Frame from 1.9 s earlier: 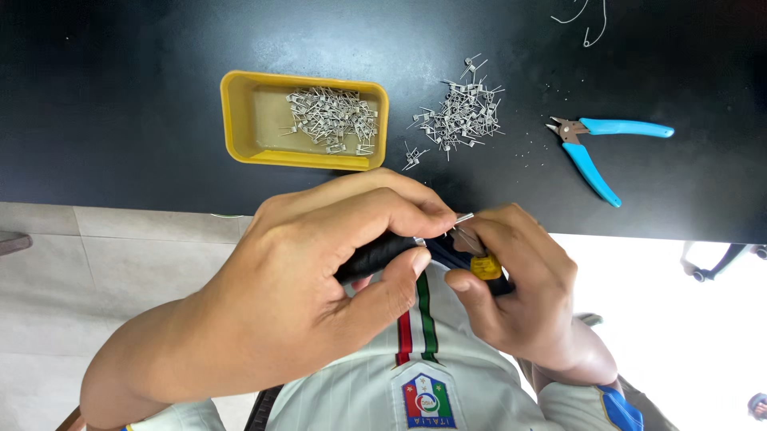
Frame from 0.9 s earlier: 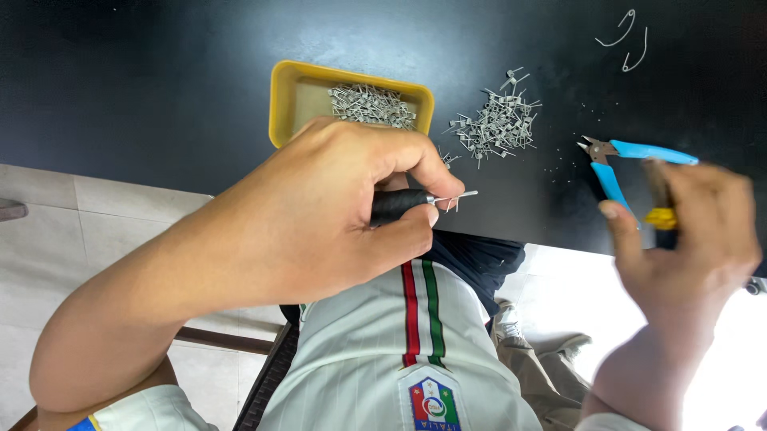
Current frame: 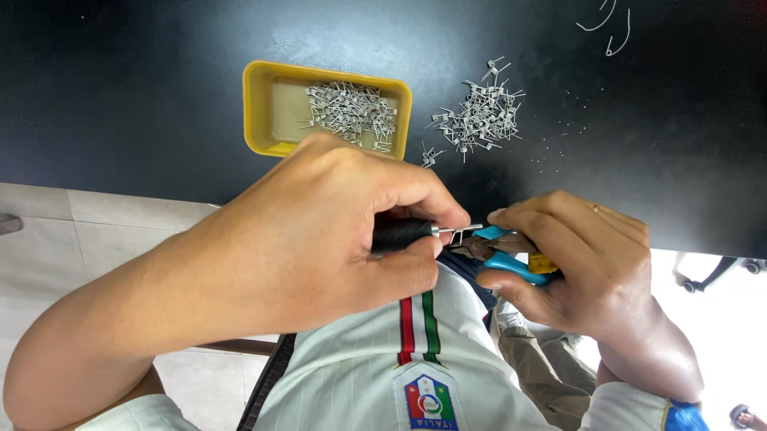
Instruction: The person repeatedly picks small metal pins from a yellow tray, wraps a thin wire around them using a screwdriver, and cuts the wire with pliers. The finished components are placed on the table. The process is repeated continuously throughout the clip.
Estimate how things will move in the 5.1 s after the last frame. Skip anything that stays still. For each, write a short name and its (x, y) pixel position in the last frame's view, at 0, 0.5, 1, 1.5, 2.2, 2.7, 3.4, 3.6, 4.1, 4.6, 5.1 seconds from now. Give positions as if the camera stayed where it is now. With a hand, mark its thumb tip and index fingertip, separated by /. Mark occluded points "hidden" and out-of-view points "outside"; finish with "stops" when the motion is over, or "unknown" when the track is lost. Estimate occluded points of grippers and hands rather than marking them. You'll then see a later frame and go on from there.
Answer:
black-handled screwdriver: (409, 233) (411, 237) (410, 232) (402, 213) (391, 211) (290, 153) (410, 244) (409, 236) (406, 242) (387, 249) (386, 257)
yellow-handled pliers: (539, 261) (536, 263) (527, 261) (519, 245) (532, 237) (607, 182) (532, 183) (538, 219) (515, 239) (464, 271) (461, 270)
blue-handled wire cutters: (497, 250) (495, 250) (491, 248) (487, 224) (494, 225) (601, 148) stops
small wire spring: (457, 235) (460, 237) (455, 233) (448, 209) (436, 208) hidden hidden hidden hidden hidden hidden
small wire spring: hidden hidden hidden hidden hidden hidden hidden hidden (451, 227) (428, 238) (425, 244)
left hand: (434, 249)/(451, 249) (447, 250)/(451, 255) (443, 239)/(455, 238) (434, 218)/(452, 211) (425, 221)/(435, 211) (305, 159)/(363, 95) (434, 256)/(447, 230) (436, 240)/(442, 225) (433, 242)/(444, 221) (420, 255)/(417, 229) (411, 257)/(418, 235)
right hand: (484, 286)/(499, 224) (476, 288)/(495, 223) (468, 276)/(499, 219) (464, 258)/(501, 198) (475, 260)/(494, 195) (578, 154)/(586, 119) (529, 162)/(516, 151) (496, 182)/(498, 192) (470, 231)/(492, 208) (462, 284)/(437, 281) (430, 272)/(457, 228)

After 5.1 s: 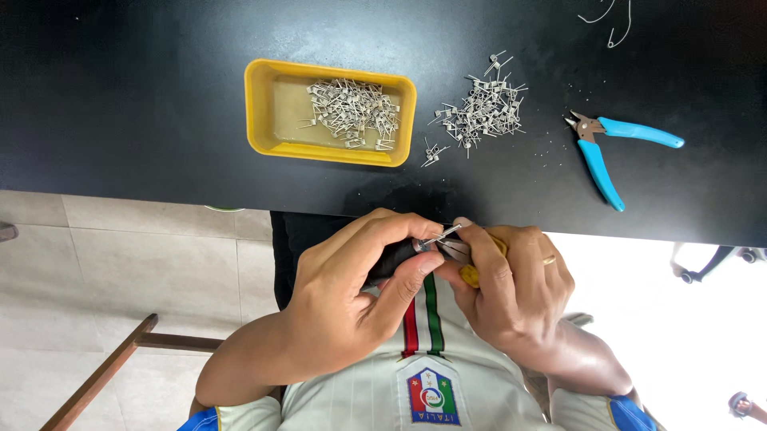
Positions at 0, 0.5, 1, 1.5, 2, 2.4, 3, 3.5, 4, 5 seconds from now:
black-handled screwdriver: (399, 255) (409, 255) (432, 239) (410, 251) (393, 246) (405, 253) (405, 261) (437, 276) (435, 277) (401, 294)
yellow-handled pliers: (472, 266) (479, 276) (488, 278) (497, 267) (504, 266) (503, 279) (503, 293) (496, 299) (493, 297) (477, 317)
small wire spring: (436, 241) (447, 242) (444, 236) (444, 239) (434, 233) (438, 242) (437, 258) (440, 276) (438, 278) (410, 303)
left hand: (426, 255)/(431, 232) (435, 259)/(443, 236) (431, 248)/(446, 228) (430, 255)/(441, 229) (425, 239)/(432, 232) (435, 259)/(437, 234) (427, 265)/(436, 248) (436, 285)/(428, 266) (428, 285)/(419, 268) (413, 322)/(398, 304)
right hand: (440, 268)/(467, 223) (458, 291)/(454, 259) (468, 298)/(458, 248) (475, 285)/(467, 249) (483, 284)/(470, 220) (472, 293)/(471, 239) (469, 307)/(468, 250) (462, 313)/(466, 255) (456, 301)/(474, 244) (440, 320)/(455, 268)

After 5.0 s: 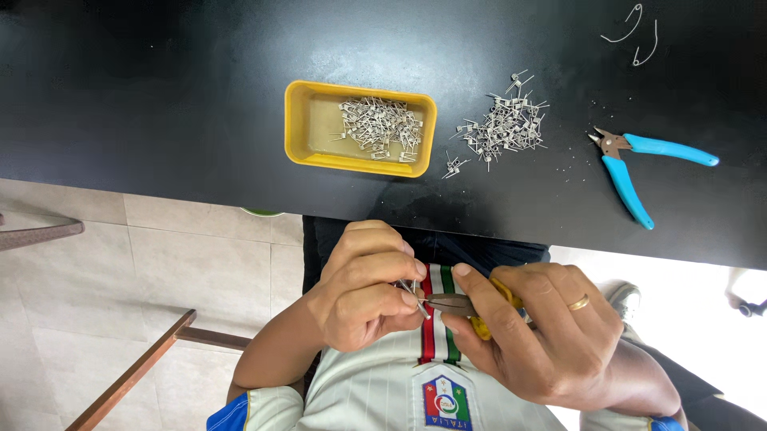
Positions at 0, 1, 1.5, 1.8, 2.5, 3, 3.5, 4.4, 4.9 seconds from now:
black-handled screwdriver: (410, 291) (413, 289) (457, 284) (450, 251) (445, 247) (433, 232) (428, 239) (358, 166) (373, 215)
yellow-handled pliers: (482, 318) (527, 300) (556, 283) (542, 280) (517, 275) (526, 266) (513, 270) (543, 245) (570, 172)
small wire spring: (418, 300) (464, 286) (509, 272) (509, 240) (500, 238) (494, 220) (486, 227) (404, 154) hidden
left hand: (420, 318)/(407, 300) (448, 292)/(452, 289) (490, 292)/(513, 267) (489, 256)/(509, 239) (480, 249)/(498, 233) (465, 234)/(488, 223) (470, 242)/(480, 222) (387, 178)/(400, 169) (413, 214)/(428, 207)
right hand: (446, 318)/(464, 271) (503, 313)/(478, 276) (516, 281)/(513, 268) (526, 296)/(510, 245) (505, 299)/(484, 255) (506, 281)/(498, 233) (489, 280)/(497, 232) (526, 252)/(515, 215) (553, 145)/(547, 137)

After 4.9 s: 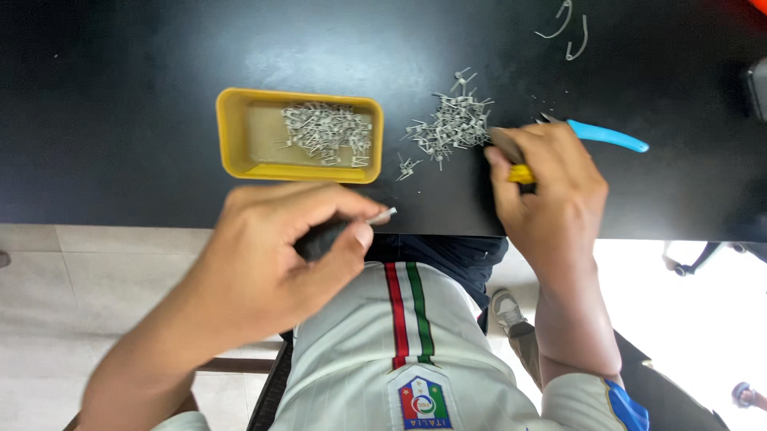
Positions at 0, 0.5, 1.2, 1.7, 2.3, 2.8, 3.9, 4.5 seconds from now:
black-handled screwdriver: (328, 235) (389, 243) (408, 253) (393, 244) (408, 253) (402, 264) (367, 272) (374, 277)
yellow-handled pliers: (519, 171) (535, 186) (523, 250) (490, 252) (470, 277) (478, 276) (461, 289) (460, 298)
small wire spring: hidden hidden hidden (429, 226) (431, 240) (434, 247) (400, 256) (403, 275)
left hand: (369, 230)/(385, 220) (418, 246)/(426, 214) (434, 254)/(439, 240) (419, 242)/(422, 219) (423, 251)/(431, 231) (426, 263)/(447, 258) (393, 266)/(395, 250) (394, 283)/(388, 264)
right hand: (501, 146)/(495, 139) (495, 166)/(497, 179) (468, 233)/(468, 229) (467, 256)/(461, 219) (449, 293)/(438, 248) (454, 288)/(445, 251) (428, 296)/(431, 250) (425, 299)/(433, 257)

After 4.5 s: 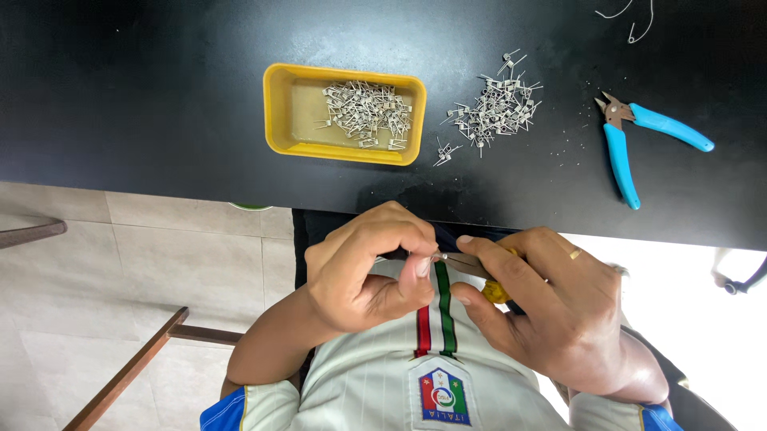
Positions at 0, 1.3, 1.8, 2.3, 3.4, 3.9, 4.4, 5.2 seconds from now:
black-handled screwdriver: (407, 254) (418, 291) (401, 276) (450, 264) (431, 251) (430, 252) (420, 245) (409, 240)
yellow-handled pliers: (494, 285) (497, 318) (499, 299) (534, 276) (511, 275) (505, 275) (510, 276) (545, 253)
small wire spring: (436, 256) (428, 301) (433, 287) (480, 261) (485, 239) (488, 239) (481, 231) (471, 225)
left hand: (428, 261)/(423, 243) (425, 322)/(416, 300) (419, 285)/(416, 284) (469, 271)/(474, 262) (466, 253)/(487, 235) (459, 252)/(486, 231) (453, 246)/(471, 227) (447, 243)/(461, 226)
right hand: (457, 284)/(468, 241) (470, 318)/(474, 275) (467, 296)/(466, 265) (478, 279)/(492, 253) (513, 299)/(477, 268) (491, 298)/(471, 253) (485, 291)/(482, 243) (530, 262)/(515, 223)

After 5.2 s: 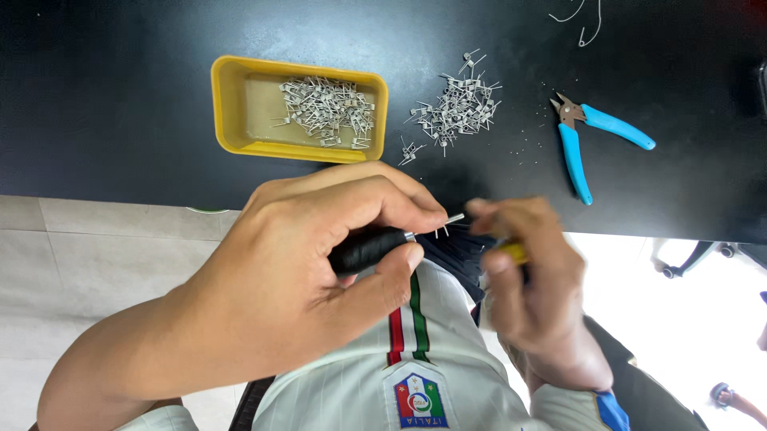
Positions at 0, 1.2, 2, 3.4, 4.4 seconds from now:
black-handled screwdriver: (379, 245) (394, 252) (394, 250) (350, 223) (420, 229)
yellow-handled pliers: (512, 253) (562, 264) (552, 254) (527, 139) (532, 247)
blue-handled wire cutters: (581, 125) (511, 254) (509, 249) (583, 154) (583, 154)
small wire spring: (441, 229) (451, 246) (448, 242) hidden hidden
left hand: (417, 247)/(432, 230) (428, 257)/(455, 247) (425, 256)/(449, 241) (384, 220)/(395, 205) (442, 242)/(456, 225)
right hand: (498, 262)/(482, 223) (496, 287)/(514, 219) (491, 282)/(529, 217) (500, 110)/(499, 109) (459, 236)/(493, 218)

